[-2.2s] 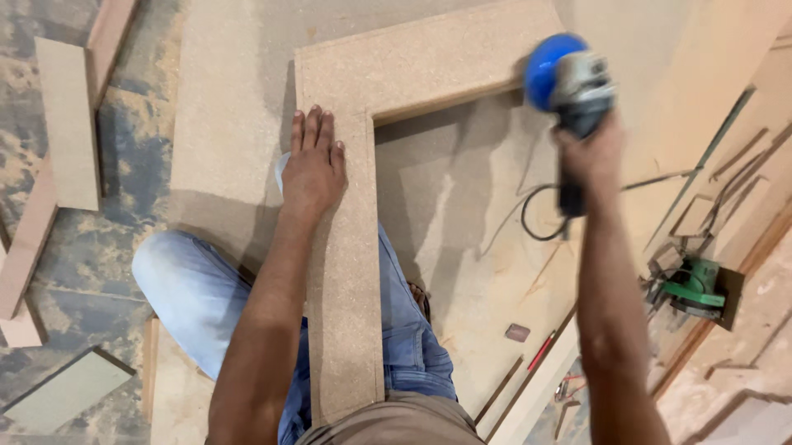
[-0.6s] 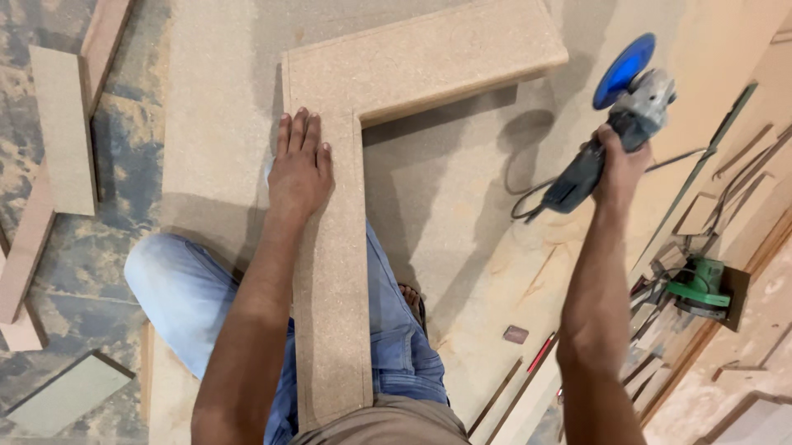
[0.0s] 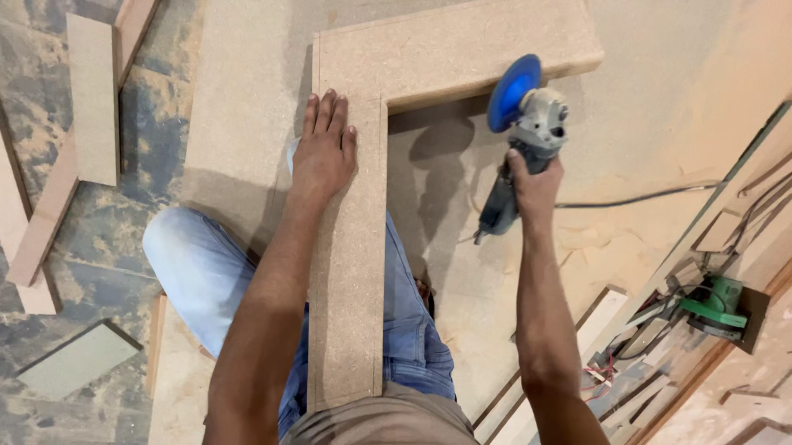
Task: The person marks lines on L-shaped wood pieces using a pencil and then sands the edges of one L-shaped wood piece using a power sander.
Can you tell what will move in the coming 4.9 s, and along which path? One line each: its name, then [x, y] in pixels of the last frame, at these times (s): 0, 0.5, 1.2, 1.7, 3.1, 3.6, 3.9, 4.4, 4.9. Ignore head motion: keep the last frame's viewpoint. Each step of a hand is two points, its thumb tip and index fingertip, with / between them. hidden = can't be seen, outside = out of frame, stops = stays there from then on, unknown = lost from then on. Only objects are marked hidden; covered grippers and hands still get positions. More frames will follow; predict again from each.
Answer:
L-shaped wood piece: [368, 82] [369, 83] [365, 83] [373, 76] [340, 97] [342, 88] [347, 105] [354, 109] [350, 111]
power sander with blue disc: [530, 132] [453, 137] [632, 119] [597, 148] [435, 98] [528, 97] [665, 98] [501, 130] [691, 110]
left hand: [349, 130]/[340, 99] [349, 128]/[339, 97] [344, 131]/[335, 100] [349, 248]/[313, 207] [241, 251]/[230, 215] [198, 219]/[208, 192] [198, 250]/[223, 249] [198, 234]/[225, 202] [211, 271]/[219, 251]
right hand: [514, 149]/[525, 141] [444, 172]/[477, 138] [603, 135]/[650, 120] [567, 155]/[588, 149] [434, 142]/[466, 114] [515, 138]/[548, 108] [628, 122]/[664, 100] [500, 171]/[525, 142] [653, 131]/[681, 114]

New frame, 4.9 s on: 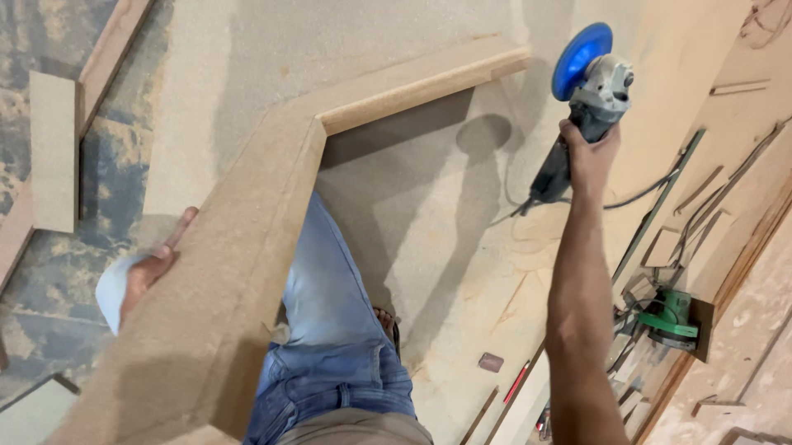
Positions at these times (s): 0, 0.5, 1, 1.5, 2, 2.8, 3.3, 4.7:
L-shaped wood piece: [302, 117] [315, 126] [322, 118] [319, 110] [322, 110] [327, 105] [322, 108] [329, 108]
power sander with blue disc: [592, 105] [535, 168] [515, 173] [435, 142] [394, 129] [563, 116] [402, 152] [566, 158]
left hand: [166, 265]/[177, 250] [271, 294]/[261, 261] [285, 287]/[266, 255] [311, 186]/[299, 154] [316, 178]/[306, 152] [315, 174]/[306, 148] stops
right hand: [566, 125]/[586, 110] [541, 167]/[527, 163] [512, 171]/[506, 172] [428, 170]/[450, 145] [395, 161]/[419, 140] [545, 139]/[572, 121] [408, 186]/[430, 164] [539, 172]/[578, 163]

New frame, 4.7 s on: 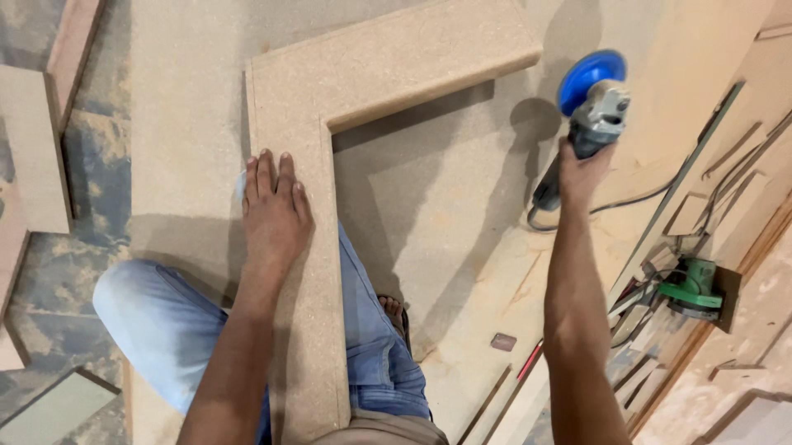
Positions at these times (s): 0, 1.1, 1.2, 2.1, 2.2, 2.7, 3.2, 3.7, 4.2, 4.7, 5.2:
L-shaped wood piece: [308, 105] [377, 86] [379, 86] [391, 67] [386, 67] [388, 63] [384, 57] [368, 63] [343, 69] stops
power sander with blue disc: [593, 121] [539, 152] [540, 154] [542, 148] [541, 147] [545, 142] [543, 139] [539, 143] [496, 109] [428, 84] [420, 83]
left hand: [298, 185]/[283, 155] [558, 52]/[538, 11] [574, 48]/[542, 14] [454, 116]/[435, 68] [450, 121]/[422, 78] [428, 127]/[419, 85] [429, 132]/[422, 91] [375, 118]/[365, 83] [352, 131]/[338, 101] stops
right hand: [560, 140]/[606, 126] [521, 169]/[548, 167] [521, 170]/[547, 169] [522, 164]/[551, 158] [522, 161]/[552, 155] [524, 157]/[556, 153] [522, 156]/[553, 151] [524, 161]/[545, 150] [482, 129]/[495, 120] [429, 122]/[458, 98] [426, 122]/[453, 94]

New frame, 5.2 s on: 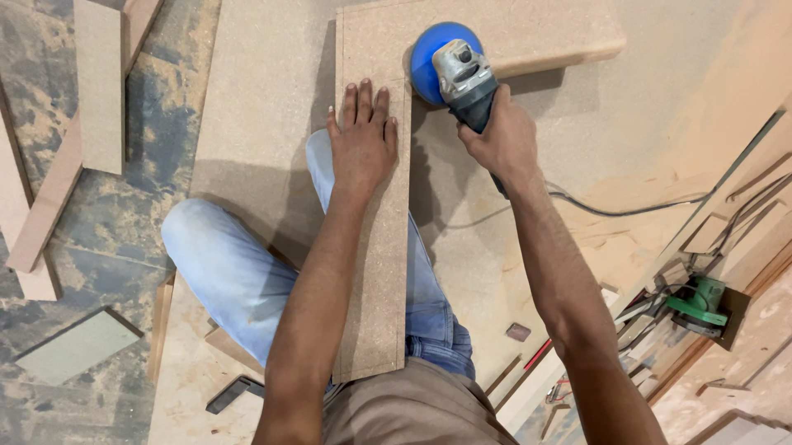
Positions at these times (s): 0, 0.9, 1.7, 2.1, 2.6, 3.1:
power sander with blue disc: [465, 87] [514, 109] [463, 111] [544, 101] [469, 108] [500, 105]
right hand: [462, 126]/[494, 105] [495, 142]/[532, 120] [471, 147]/[490, 107] [534, 138]/[567, 102] [478, 145]/[496, 106] [506, 140]/[524, 102]

